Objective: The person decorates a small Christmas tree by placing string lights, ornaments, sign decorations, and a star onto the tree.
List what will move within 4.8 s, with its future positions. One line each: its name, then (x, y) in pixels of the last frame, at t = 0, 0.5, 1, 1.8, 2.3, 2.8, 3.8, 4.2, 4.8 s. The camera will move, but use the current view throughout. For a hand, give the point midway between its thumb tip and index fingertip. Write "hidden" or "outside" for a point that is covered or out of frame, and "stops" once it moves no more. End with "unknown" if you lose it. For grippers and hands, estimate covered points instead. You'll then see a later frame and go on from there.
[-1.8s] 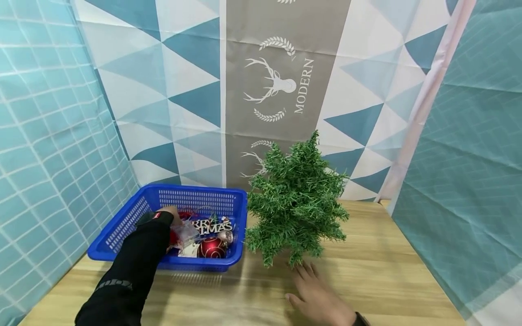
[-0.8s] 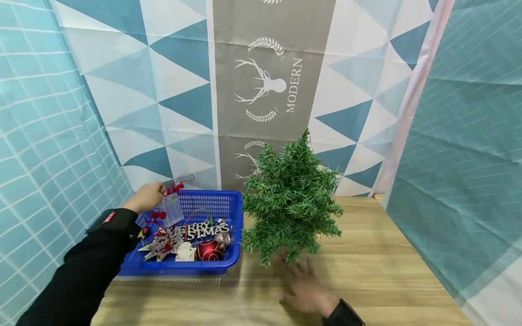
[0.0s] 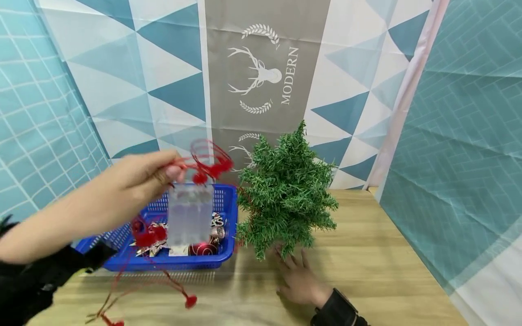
red string lights with clear battery box: (188, 206) (278, 299) (282, 295) (278, 291) (275, 293) (273, 296) (267, 290) (271, 292) (264, 295)
left hand: (176, 180) (258, 290) (266, 293) (268, 291) (253, 289) (243, 315) (193, 310) (264, 281) (265, 282)
right hand: (271, 274) (268, 272) (296, 282) (290, 302) (291, 282) (290, 280) (290, 280) (278, 272) (278, 252)

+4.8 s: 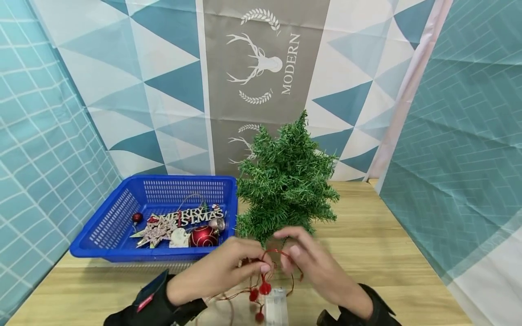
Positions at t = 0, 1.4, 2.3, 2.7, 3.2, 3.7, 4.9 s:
red string lights with clear battery box: (264, 288) (242, 263) (312, 253) (328, 246) (328, 236) (333, 271) (328, 281)
left hand: (265, 275) (202, 204) (221, 183) (237, 170) unknown
right hand: (279, 245) (299, 278) (313, 274) (324, 242) (323, 230) (323, 228) (330, 248)

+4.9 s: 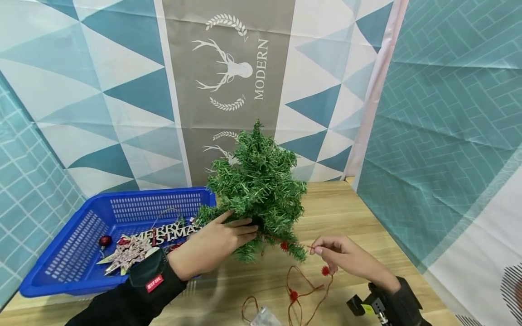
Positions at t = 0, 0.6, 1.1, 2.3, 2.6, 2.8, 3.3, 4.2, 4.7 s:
red string lights with clear battery box: (310, 290) (302, 291) (304, 289) (303, 287) (303, 289) (302, 284) (285, 284) (288, 286) (292, 260)
left hand: (239, 241) (244, 244) (287, 228) (257, 247) (250, 248) (249, 249) (240, 249) (273, 254) (263, 251)
right hand: (310, 255) (295, 236) (297, 239) (294, 238) (299, 241) (300, 241) (296, 231) (291, 242) (297, 246)

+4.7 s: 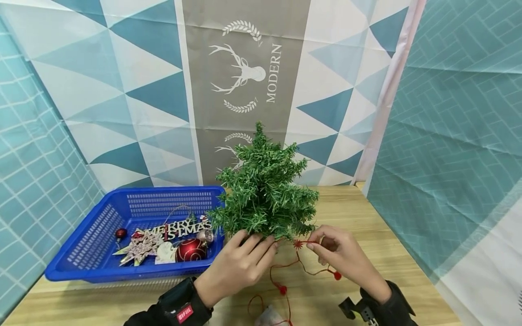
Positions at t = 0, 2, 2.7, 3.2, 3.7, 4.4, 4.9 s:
red string lights with clear battery box: (299, 261) (282, 252) (300, 260) (307, 258) (304, 252) (299, 251) (298, 256)
small green Christmas tree: (263, 194) (255, 197) (255, 196) (253, 196) stops
right hand: (304, 247) (299, 239) (298, 260) (313, 259) (303, 224) (293, 217) (295, 235)

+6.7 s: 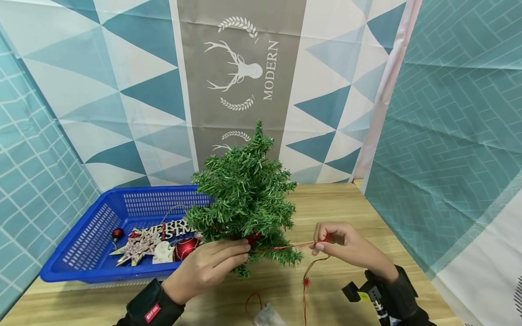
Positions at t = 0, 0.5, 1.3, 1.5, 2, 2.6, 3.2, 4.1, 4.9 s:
red string lights with clear battery box: (310, 254) (313, 236) (316, 259) (314, 262) (318, 264) (327, 257) (296, 255) (323, 254) (322, 239)
left hand: (236, 260) (214, 259) unknown
right hand: (316, 251) (302, 228) (292, 235) (292, 238) (297, 246) (310, 241) (296, 217) (331, 210) (295, 201)

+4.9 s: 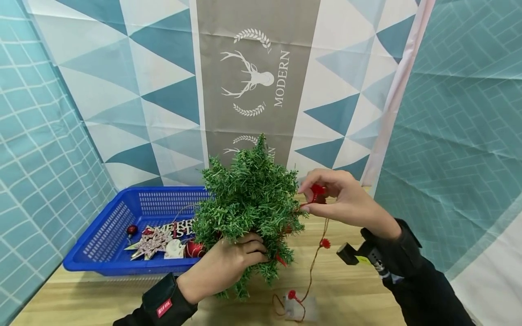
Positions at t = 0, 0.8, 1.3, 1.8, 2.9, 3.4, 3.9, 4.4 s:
red string lights with clear battery box: (323, 243) (314, 241) (313, 250) (328, 249) (323, 232) (319, 237) (310, 262) (311, 263)
left hand: (253, 257) (279, 268) (281, 210) (273, 212) (263, 222) (248, 223) (273, 214) (278, 195)
right hand: (299, 204) (288, 192) (294, 198) (312, 216) (303, 174) (289, 187) (295, 203) (300, 223)

